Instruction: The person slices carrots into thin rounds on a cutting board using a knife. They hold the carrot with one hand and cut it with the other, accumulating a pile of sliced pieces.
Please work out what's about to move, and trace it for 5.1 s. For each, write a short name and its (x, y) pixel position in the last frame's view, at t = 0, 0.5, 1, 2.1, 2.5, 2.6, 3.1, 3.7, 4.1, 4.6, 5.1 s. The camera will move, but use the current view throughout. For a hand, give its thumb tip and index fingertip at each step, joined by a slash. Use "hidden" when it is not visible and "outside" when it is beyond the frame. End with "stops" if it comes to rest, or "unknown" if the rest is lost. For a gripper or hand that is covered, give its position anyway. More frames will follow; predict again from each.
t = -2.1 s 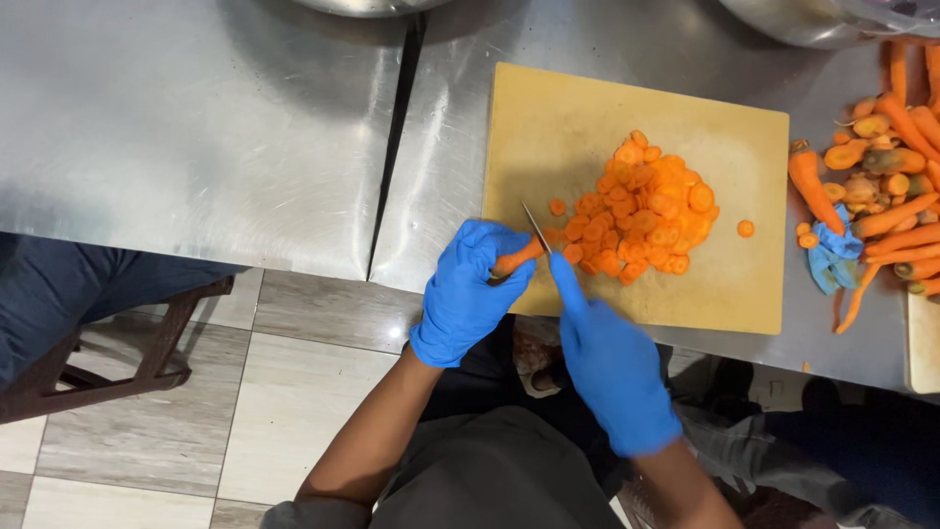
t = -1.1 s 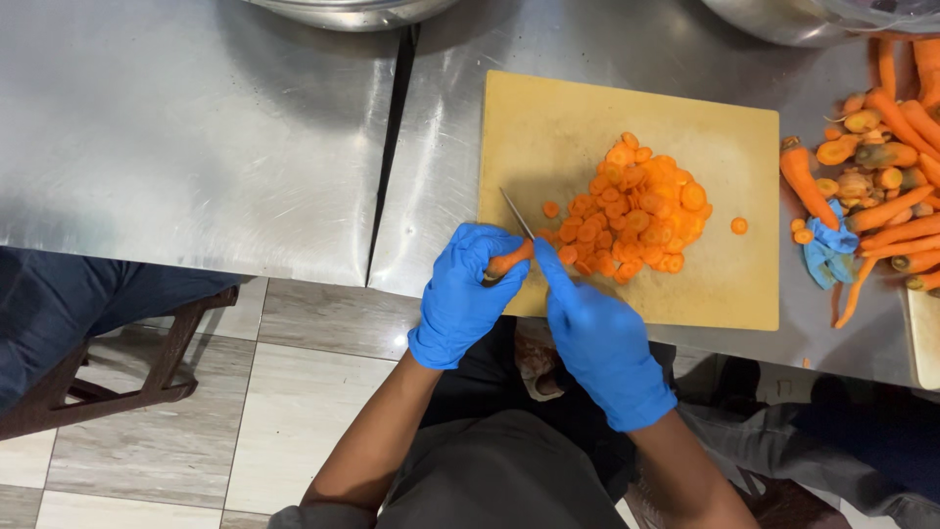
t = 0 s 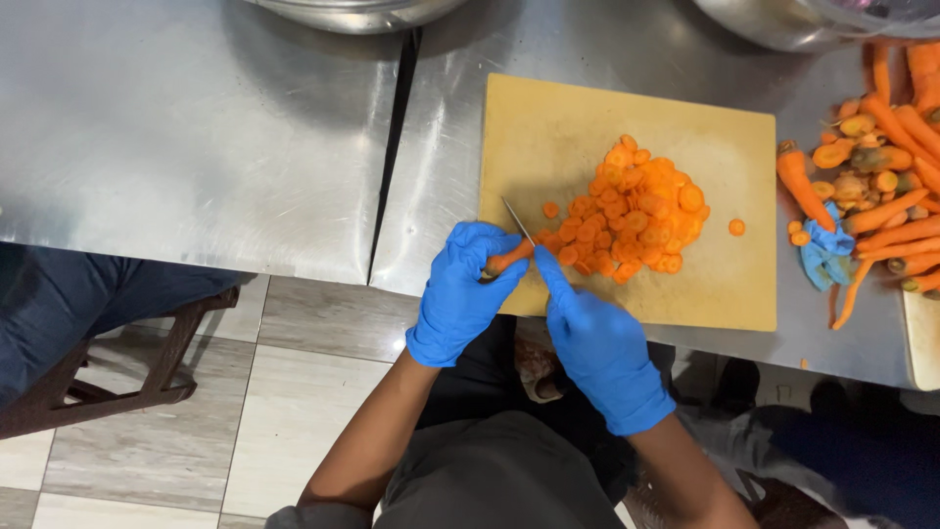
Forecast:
steel kitchen knife: (535, 245) (557, 267) (536, 243) (538, 248) (562, 270) (558, 269) (548, 265) (545, 269) (548, 272) (544, 254) (566, 271)
left hand: (522, 262)/(515, 239) (520, 264)/(510, 241) (521, 265)/(512, 240) (522, 265)/(513, 244) (520, 267)/(512, 238) (520, 265)/(511, 237) (519, 264)/(511, 242) (517, 267)/(506, 246) (521, 267)/(509, 244) (526, 282)/(514, 262) (516, 276)/(510, 251)
right hand: (560, 303)/(545, 254) (577, 329)/(569, 274) (560, 300)/(546, 249) (565, 310)/(549, 258) (581, 331)/(573, 277) (578, 332)/(570, 277) (570, 322)/(557, 269) (567, 333)/(563, 281) (569, 335)/(562, 278) (567, 322)/(556, 265) (589, 330)/(581, 275)

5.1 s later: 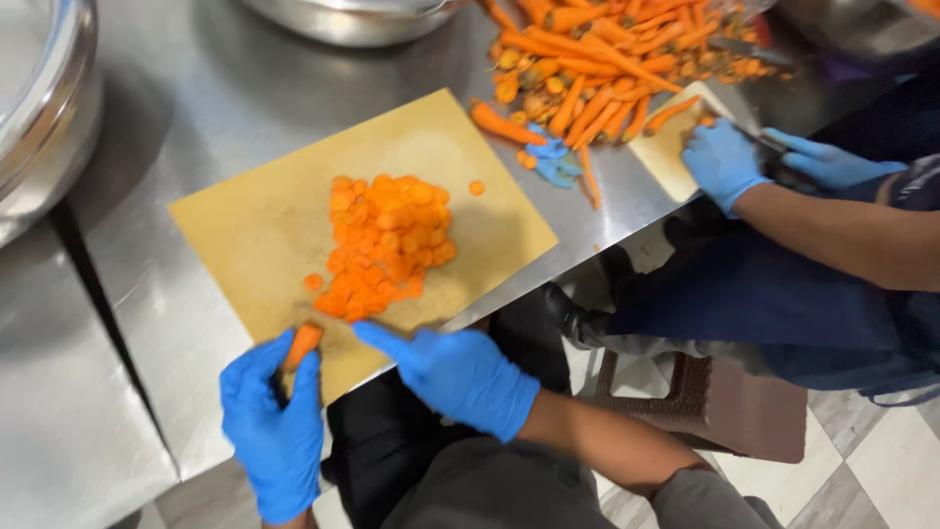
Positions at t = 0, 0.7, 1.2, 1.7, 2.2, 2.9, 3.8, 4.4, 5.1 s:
steel kitchen knife: (350, 326) (344, 326) (310, 318) (342, 328) (332, 326) (339, 329) (332, 329) (319, 328) (314, 322)
right hand: (408, 358)/(362, 322) (396, 363)/(353, 328) (368, 350)/(322, 321) (398, 362)/(349, 329) (385, 361)/(336, 321) (396, 363)/(349, 329) (389, 364)/(343, 330) (372, 358)/(326, 323) (373, 358)/(323, 324)

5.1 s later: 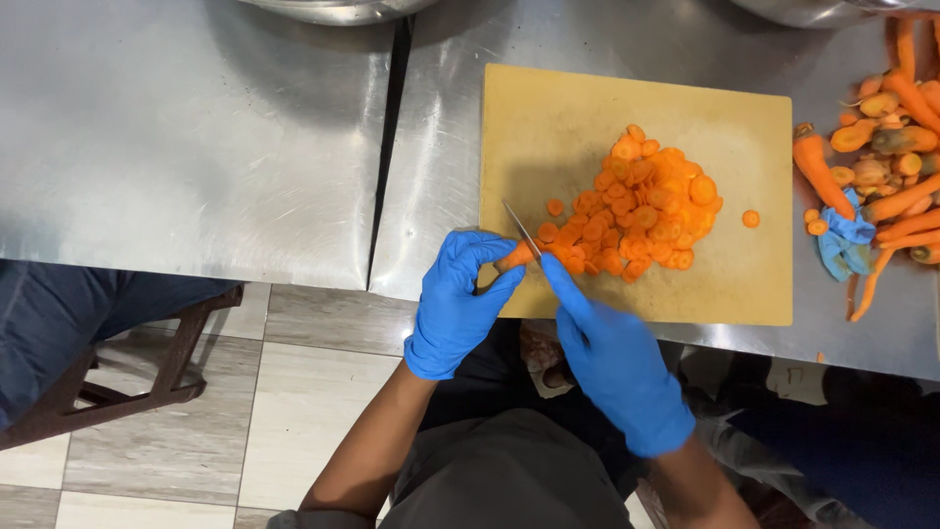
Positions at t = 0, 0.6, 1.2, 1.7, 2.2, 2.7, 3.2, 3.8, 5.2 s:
steel kitchen knife: (539, 254) (554, 265) (546, 264) (549, 273) (543, 266) (549, 271) (524, 243) (548, 259) (548, 274)
right hand: (563, 316)/(549, 261) (576, 326)/(567, 273) (578, 322)/(561, 270) (573, 337)/(563, 284) (567, 321)/(552, 268) (571, 334)/(562, 280) (554, 303)/(536, 252) (563, 314)/(553, 265) (571, 337)/(559, 282)

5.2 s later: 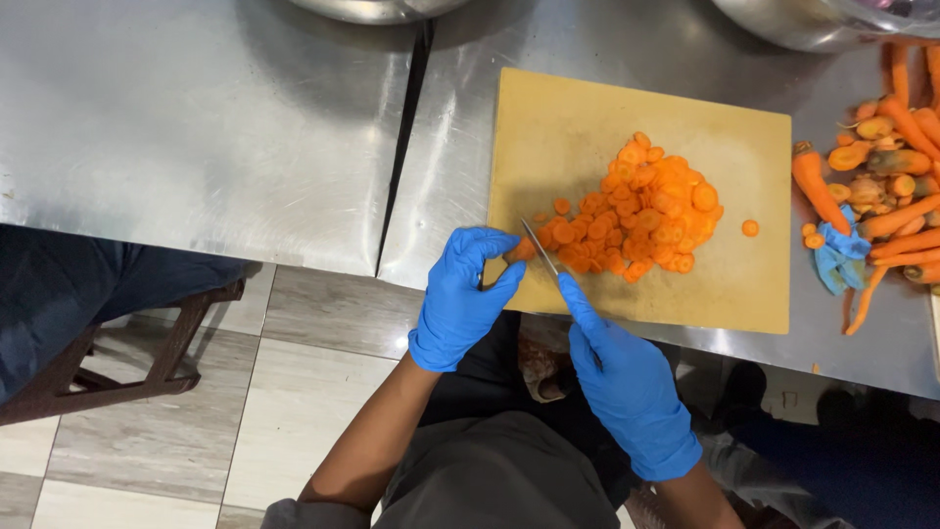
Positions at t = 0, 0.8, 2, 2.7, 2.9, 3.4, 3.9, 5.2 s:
steel kitchen knife: (555, 270) (568, 279) (714, 239) stops
short carrot piece: (520, 251) (519, 249) (816, 217) (822, 273) stops
long slender carrot: (905, 162) (905, 162) (905, 162) (905, 162) (905, 162) (905, 162) (916, 185) (439, 227)
left hand: (519, 266)/(511, 241) (519, 266)/(509, 241) (793, 233)/(813, 216) (843, 142)/(876, 101) (834, 123)/(862, 84) (832, 115)/(854, 77) (841, 110)/(870, 71) (449, 243)/(457, 242)
right hand: (575, 334)/(566, 278) (595, 346)/(591, 288) (828, 262)/(852, 234) (938, 248)/outside outside (922, 161)/(930, 126) (867, 187)/(843, 155) (497, 328)/(487, 274)

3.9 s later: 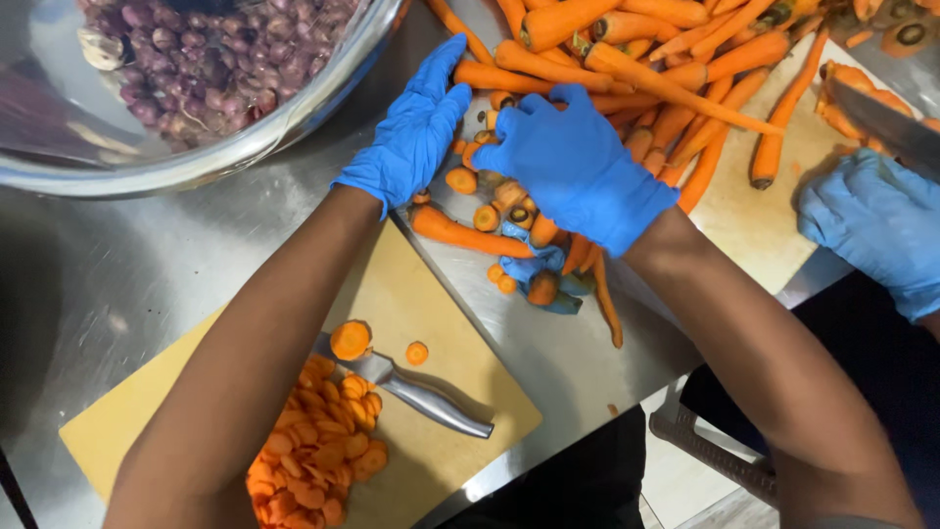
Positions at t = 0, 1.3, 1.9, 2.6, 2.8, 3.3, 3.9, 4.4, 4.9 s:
steel kitchen knife: (394, 381) (394, 381) (394, 381) (394, 381) (394, 381) (394, 381) (413, 348) (387, 387) (370, 473)
long slender carrot: (566, 121) (219, 519) (271, 513) (277, 492) (278, 506) (275, 519) (247, 513) (258, 527) outside
pile of carrot slices: (311, 444) (311, 444) (310, 424) (293, 437) (289, 431) (326, 361) stops
left hand: (463, 95)/(457, 37) outside/(248, 511) (277, 509)/(235, 488) (285, 485)/(240, 460) (279, 495)/(233, 463) (281, 503)/(236, 468) (269, 503)/(246, 470) (284, 493)/(264, 470) (302, 499)/(285, 480)
right hand: (520, 168)/(478, 158) outside (295, 458)/(257, 419) (329, 448)/(289, 451) (321, 438)/(281, 442) (347, 403)/(306, 408) (460, 350)/(435, 320) (424, 402)/(425, 364) (399, 472)/(419, 471)

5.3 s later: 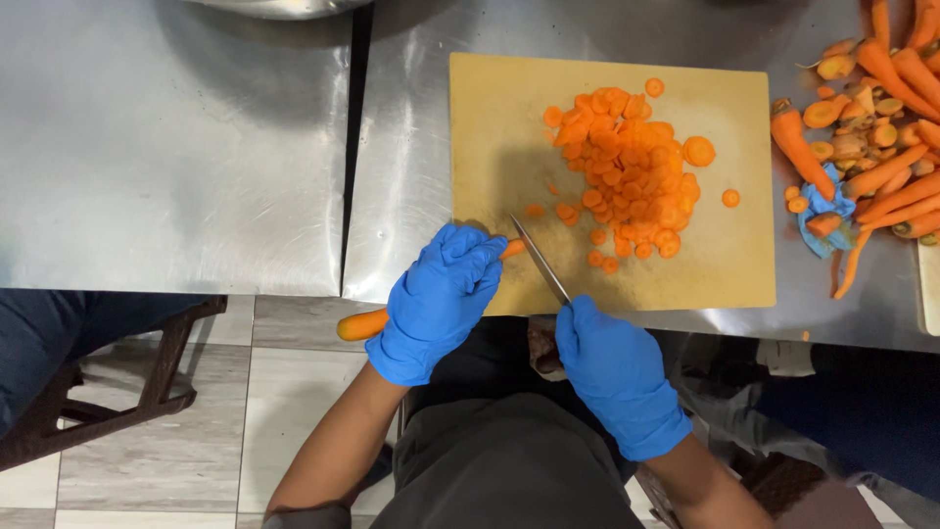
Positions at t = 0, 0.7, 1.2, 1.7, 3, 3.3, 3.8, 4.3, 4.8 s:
steel kitchen knife: (560, 291) (553, 288) (593, 184) (583, 147) (569, 287) (562, 274) (575, 295) stops
long slender carrot: (433, 292) (426, 296) (447, 309) (473, 279) (448, 292) (447, 294) stops
left hand: (493, 268)/(503, 241) (490, 271)/(501, 246) (507, 282)/(517, 255) (528, 265)/(525, 250) (524, 269)/(527, 242) (525, 269)/(526, 245) stops
right hand: (564, 318)/(580, 326) (554, 318)/(570, 323) (598, 221)/(595, 211) (605, 174)/(612, 191) (575, 317)/(588, 323) (567, 303)/(583, 309) (580, 322)/(593, 314) (581, 319)/(596, 323) (581, 328)/(595, 327)

